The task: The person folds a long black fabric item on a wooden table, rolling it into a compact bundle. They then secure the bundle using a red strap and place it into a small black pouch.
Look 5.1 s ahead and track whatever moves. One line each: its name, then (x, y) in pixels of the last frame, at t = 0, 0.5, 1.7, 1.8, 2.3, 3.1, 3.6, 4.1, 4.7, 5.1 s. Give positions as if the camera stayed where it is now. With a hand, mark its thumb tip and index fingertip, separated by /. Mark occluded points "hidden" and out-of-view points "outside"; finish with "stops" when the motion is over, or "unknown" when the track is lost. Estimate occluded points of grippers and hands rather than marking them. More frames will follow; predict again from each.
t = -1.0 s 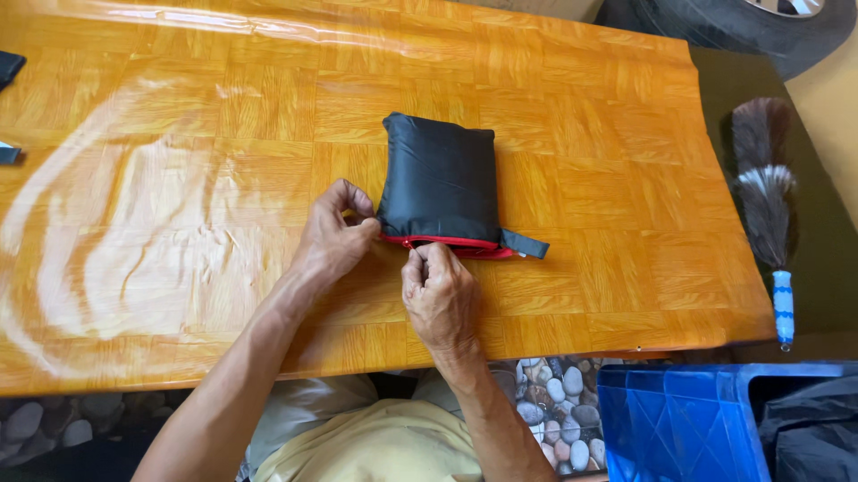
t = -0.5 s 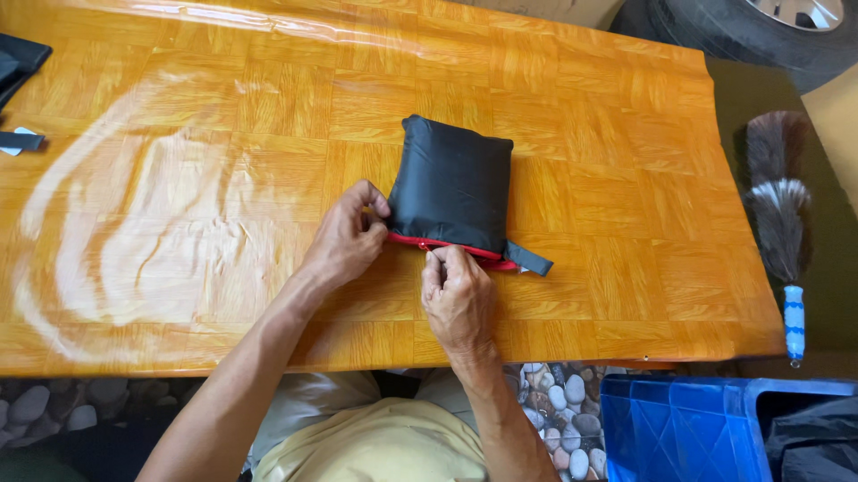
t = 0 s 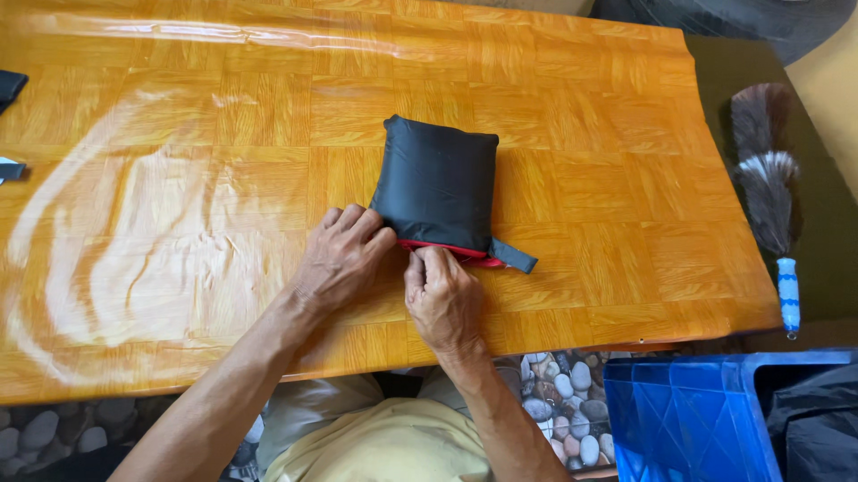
black pouch with red zipper: (437, 187) (431, 191) (422, 197) (418, 198) (418, 198) (450, 219) (446, 223) (448, 226) (451, 225) (443, 237)
left hand: (384, 244)/(380, 255) (378, 247)/(375, 256) (434, 198)/(427, 153) (426, 198)/(418, 152) (416, 193)/(404, 142) (454, 223)/(453, 176) (459, 237)/(452, 191) (455, 244)/(461, 186) (458, 248)/(466, 198) (441, 237)/(466, 194)
right hand: (418, 264)/(418, 272) (463, 277)/(462, 286) (420, 168)/(437, 145) (410, 168)/(430, 146) (445, 161)/(488, 141) (455, 181)/(474, 161) (444, 181)/(467, 156) (445, 209)/(468, 167) (440, 212)/(461, 175) (449, 208)/(489, 174)

